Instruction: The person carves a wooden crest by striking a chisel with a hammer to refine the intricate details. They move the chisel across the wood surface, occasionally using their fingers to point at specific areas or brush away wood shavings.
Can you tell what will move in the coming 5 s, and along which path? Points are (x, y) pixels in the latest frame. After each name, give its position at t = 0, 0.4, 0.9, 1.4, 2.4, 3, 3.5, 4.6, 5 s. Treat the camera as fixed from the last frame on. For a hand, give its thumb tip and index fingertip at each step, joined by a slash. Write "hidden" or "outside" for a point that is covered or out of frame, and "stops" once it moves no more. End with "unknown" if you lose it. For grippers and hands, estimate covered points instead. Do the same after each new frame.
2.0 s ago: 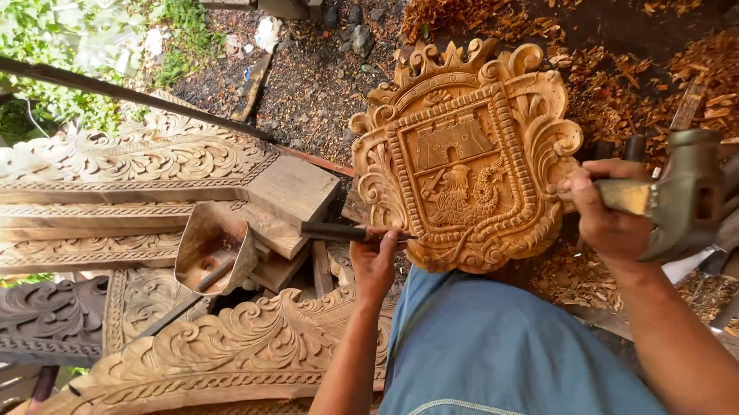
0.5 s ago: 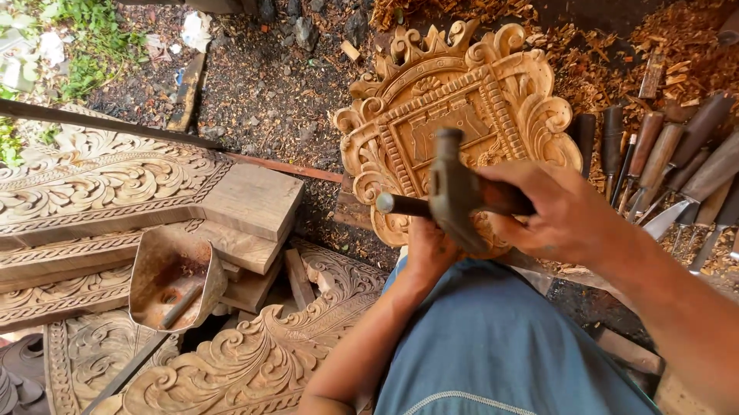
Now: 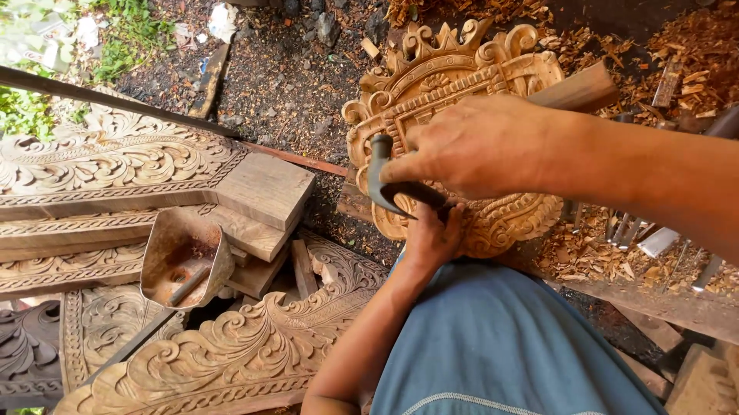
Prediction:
claw hammer with wooden handle: (445, 150) (423, 117) (451, 99) (494, 101) (460, 139) (388, 147) (393, 117) (445, 105) (495, 133)
dark-handled chisel: (430, 197) (428, 179) (443, 171) (464, 168) (405, 206) (404, 204) (408, 180) (433, 166) (461, 187)
left hand: (460, 205)/(450, 197) (459, 201)/(441, 187) (460, 198)/(449, 185) (465, 198)/(463, 174) (445, 209)/(430, 201) (441, 208)/(435, 199) (446, 194)/(428, 188) (459, 198)/(447, 183) (468, 207)/(461, 193)
right hand: (425, 176)/(375, 178) (430, 141)/(376, 133) (463, 129)/(404, 106) (513, 132)/(459, 98) (477, 163)/(415, 150) (388, 175)/(337, 172) (406, 135)/(350, 146) (456, 124)/(398, 111) (513, 156)/(452, 135)

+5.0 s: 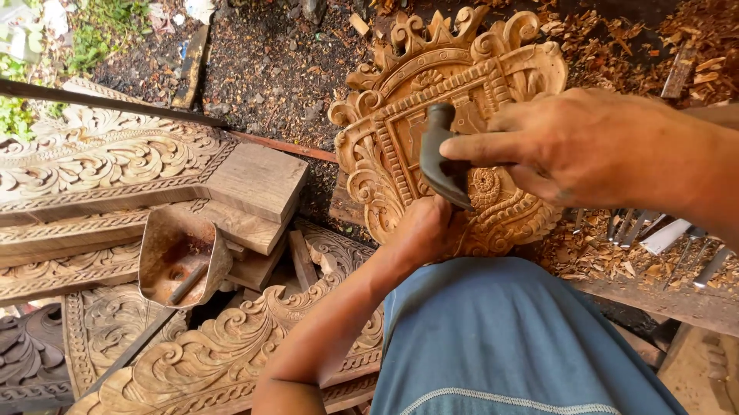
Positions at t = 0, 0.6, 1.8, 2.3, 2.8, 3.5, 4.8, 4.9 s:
claw hammer with wooden handle: (491, 150) (498, 179) (548, 146) (486, 162) (422, 168) (379, 165) (484, 182) (474, 192)
dark-handled chisel: (455, 194) hidden (475, 190) (408, 215) (406, 206) (403, 210) hidden hidden
left hand: (463, 214)/(455, 200) (466, 232)/(460, 221) (470, 211)/(476, 179) (448, 227)/(446, 215) (441, 212)/(428, 198) (440, 220)/(432, 206) (465, 219)/(472, 195) (469, 219)/(481, 205)
right hand: (510, 174)/(445, 152) (520, 207)/(449, 189) (566, 172)/(513, 128) (513, 188)/(443, 163) (435, 186)/(369, 182) (385, 189)/(327, 183) (515, 201)/(435, 200) (502, 210)/(428, 212)

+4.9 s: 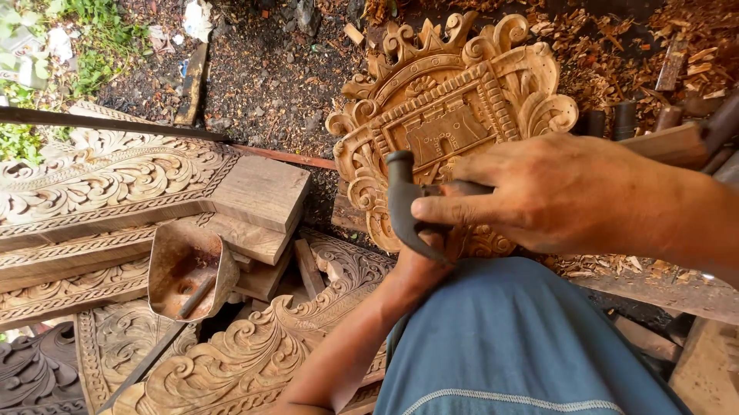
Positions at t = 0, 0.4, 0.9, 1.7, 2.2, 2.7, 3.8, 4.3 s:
claw hammer with wooden handle: (462, 194) (465, 241) (665, 319) (654, 384) (636, 381) (678, 311) (571, 298) (565, 274)
dark-handled chisel: hidden (390, 259) (548, 289) (540, 290) (532, 268) (539, 228) (365, 148) (511, 266)
left hand: (463, 219)/(473, 205) (453, 270)/(451, 247) (543, 307)/(552, 272) (536, 309)/(535, 283) (537, 292)/(540, 263) (549, 247)/(541, 220) (360, 159)/(370, 176) (498, 279)/(470, 223)
right hand: (491, 210)/(417, 216) (486, 255)/(434, 242) (642, 316)/(653, 310) (615, 372)/(637, 381) (613, 374)/(640, 381) (638, 315)/(665, 310) (557, 309)/(572, 286) (563, 306)/(571, 271)

